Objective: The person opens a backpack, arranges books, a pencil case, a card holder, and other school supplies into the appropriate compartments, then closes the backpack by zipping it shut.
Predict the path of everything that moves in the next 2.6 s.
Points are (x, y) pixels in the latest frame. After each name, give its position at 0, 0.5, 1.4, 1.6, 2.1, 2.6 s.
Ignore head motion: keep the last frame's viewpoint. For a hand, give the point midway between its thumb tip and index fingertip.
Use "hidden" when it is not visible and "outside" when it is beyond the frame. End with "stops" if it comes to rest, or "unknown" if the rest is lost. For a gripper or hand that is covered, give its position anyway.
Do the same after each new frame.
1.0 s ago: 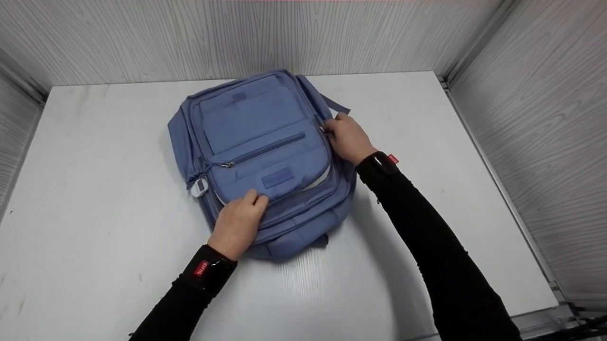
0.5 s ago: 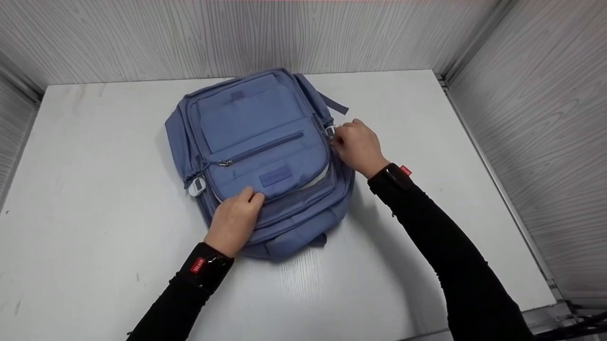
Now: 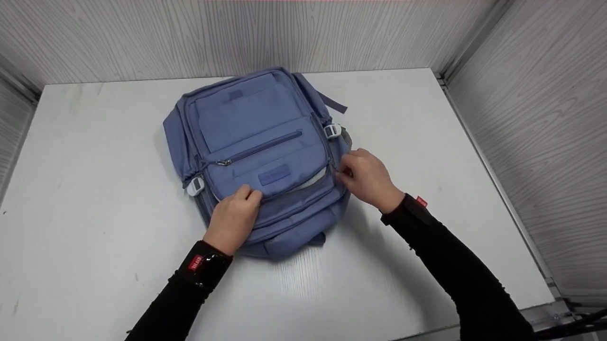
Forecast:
left hand: (252, 194) (255, 193) (265, 201) (281, 209) (271, 213) unknown
right hand: (335, 170) (308, 195) (290, 197) (301, 184) (302, 182) unknown

